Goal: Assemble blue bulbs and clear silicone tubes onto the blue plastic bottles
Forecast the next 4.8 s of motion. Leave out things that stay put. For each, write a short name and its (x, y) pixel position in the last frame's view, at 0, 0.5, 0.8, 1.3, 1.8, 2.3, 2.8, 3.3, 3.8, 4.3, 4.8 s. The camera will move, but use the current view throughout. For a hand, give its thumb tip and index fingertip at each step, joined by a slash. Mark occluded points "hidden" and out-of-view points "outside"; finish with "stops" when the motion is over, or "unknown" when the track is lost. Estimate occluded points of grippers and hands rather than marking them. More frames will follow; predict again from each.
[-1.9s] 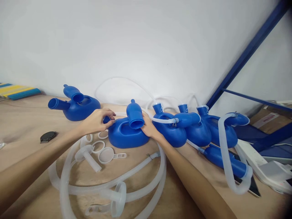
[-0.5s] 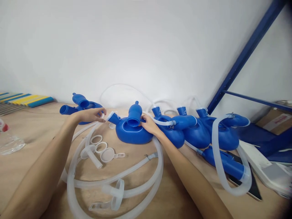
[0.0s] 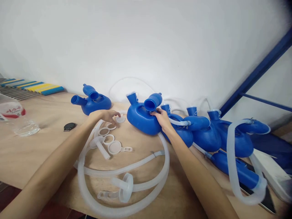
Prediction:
blue plastic bottle: (143, 120) (142, 125) (142, 125) (142, 125) (138, 129) (138, 128) (141, 127) stops
blue bulb with nozzle: (153, 102) (145, 108) (144, 108) (144, 108) (139, 110) (140, 109) (143, 108) stops
white plastic ring: (104, 131) (104, 131) (104, 131) (104, 131) (104, 131) (104, 131) (108, 131) (111, 131) (113, 129) (117, 110) (132, 107)
translucent lid with tab: (120, 119) (119, 120) (119, 120) (119, 119) (117, 121) (114, 122) (116, 121) (118, 124) (123, 118) stops
left hand: (116, 127)/(119, 118) (117, 126)/(117, 122) (110, 130)/(113, 122) (113, 127)/(118, 117) unknown
right hand: (151, 112)/(150, 111) (146, 117)/(147, 116) (147, 117)/(147, 117) (146, 118)/(148, 109) (141, 120)/(147, 101) (141, 120)/(149, 103) (145, 119)/(152, 101) (145, 119)/(152, 101) (145, 119)/(152, 101) (145, 119)/(152, 102) (141, 119)/(152, 104)

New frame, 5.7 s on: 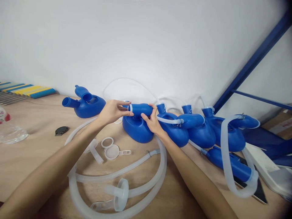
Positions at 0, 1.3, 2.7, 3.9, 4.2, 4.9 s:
translucent lid with tab: hidden hidden hidden (105, 138) (107, 138) (127, 110)

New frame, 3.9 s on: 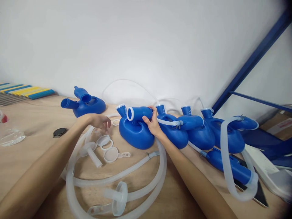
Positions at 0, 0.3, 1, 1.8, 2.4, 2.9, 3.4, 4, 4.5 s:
blue bulb with nozzle: (141, 114) (140, 114) (140, 114) (141, 114) (141, 115) (142, 113) (141, 114) (145, 110) (145, 109)
white plastic ring: (130, 114) (130, 114) (129, 114) (131, 115) (133, 115) (134, 112) (132, 114) (137, 107) (137, 106)
translucent lid with tab: (104, 140) (106, 140) (126, 112) (130, 113) (129, 115) (132, 112) (130, 113) (135, 107) (135, 106)
left hand: (104, 134)/(108, 130) (104, 145)/(111, 136) (130, 114)/(132, 104) (133, 111)/(135, 100) (131, 126)/(131, 98) (135, 126)/(135, 117) (135, 124)/(133, 122) (139, 117)/(136, 117) (134, 116)/(136, 116)
right hand: (142, 115)/(147, 107) (142, 115)/(147, 107) (140, 116)/(144, 107) (137, 117)/(144, 108) (141, 115)/(144, 108) (143, 115)/(146, 107) (142, 116)/(145, 107) (145, 111)/(149, 106) (145, 109)/(149, 106)

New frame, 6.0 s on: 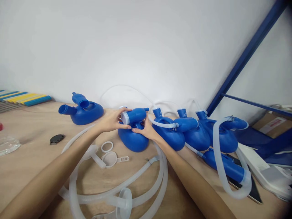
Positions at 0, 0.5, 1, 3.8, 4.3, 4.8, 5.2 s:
blue bulb with nozzle: (136, 116) (131, 115) (124, 113) hidden (121, 105) (123, 107) (124, 108)
white plastic ring: (127, 117) (119, 115) (111, 109) hidden (99, 93) (100, 99) (101, 104)
translucent lid with tab: (125, 118) (117, 115) (110, 109) hidden (95, 93) (97, 99) (99, 104)
clear silicone tube with cap and clamp: (123, 186) (123, 186) (123, 186) (137, 145) (146, 150) (149, 149) (148, 150)
left hand: (131, 127)/(131, 111) (121, 122)/(121, 110) (118, 118)/(117, 106) unknown
right hand: (132, 129)/(144, 110) (130, 127)/(131, 118) (130, 128)/(130, 116) (156, 110)/(158, 109) (150, 116)/(147, 111) (155, 114)/(151, 108) (158, 112)/(155, 110)

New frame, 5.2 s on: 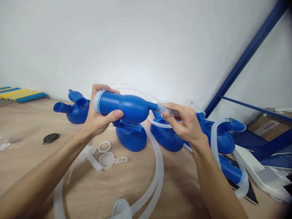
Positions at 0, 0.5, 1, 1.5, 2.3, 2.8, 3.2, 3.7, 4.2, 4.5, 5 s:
blue bulb with nozzle: (124, 107) (141, 120) (145, 112) (131, 104) (137, 111) (139, 115) (139, 117) (139, 115) stops
white plastic ring: (99, 102) (114, 119) (113, 116) (102, 106) (115, 114) (118, 116) (119, 118) (120, 121) (118, 113) stops
translucent lid with tab: (97, 102) (113, 119) (111, 117) (100, 107) (113, 115) (115, 117) (116, 122) (118, 122) (116, 113) stops
clear silicone tube with cap and clamp: (156, 155) (160, 157) (163, 155) (160, 153) (159, 155) stops
left hand: (125, 115)/(112, 93) (136, 131)/(127, 107) (132, 122)/(133, 103) (124, 111)/(118, 94) (129, 119)/(126, 103) (135, 126)/(127, 108) (123, 116)/(127, 115) (128, 121)/(128, 111) (139, 124)/(124, 110) (136, 123)/(122, 106) (134, 123)/(124, 106)
right hand: (160, 112)/(156, 110) (170, 112)/(166, 122) (170, 103)/(171, 118) (173, 99)/(174, 97) (166, 100)/(166, 99) (162, 99)/(162, 98) (153, 109)/(153, 110) (159, 101)/(160, 97) (164, 98)/(163, 95) (164, 103)/(162, 98) (163, 106)/(161, 102)

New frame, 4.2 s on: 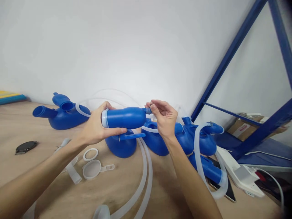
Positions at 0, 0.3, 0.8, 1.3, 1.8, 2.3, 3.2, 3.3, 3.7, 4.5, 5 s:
blue bulb with nozzle: (126, 118) (123, 117) (124, 118) (122, 115) (124, 118) (120, 118) (71, 77) (66, 73) (89, 111) (75, 127) (75, 127)
white plastic ring: (106, 119) (105, 117) (106, 119) (103, 116) (105, 119) (100, 116) (45, 83) (40, 80) (87, 112) (75, 125) (67, 133)
translucent lid with tab: (104, 119) (103, 117) (103, 119) (101, 116) (103, 120) (98, 116) (42, 83) (37, 80) (86, 112) (73, 125) (65, 134)
clear silicone tube with cap and clamp: (145, 160) (144, 160) (144, 160) (144, 158) (144, 159) (143, 158) (141, 150) (140, 152) (118, 103) (122, 104) (119, 101)
left hand: (127, 129)/(112, 115) (124, 128)/(111, 111) (123, 128)/(113, 111) (122, 125)/(109, 109) (121, 126)/(113, 109) (117, 128)/(114, 107) unknown
right hand: (151, 104)/(151, 101) (151, 109)/(150, 104) (150, 112)/(149, 107) (148, 107)/(148, 105) (147, 109)/(146, 107) (145, 111)/(142, 117) outside outside (146, 105)/(126, 108) (135, 112)/(139, 106) (128, 123)/(136, 109)

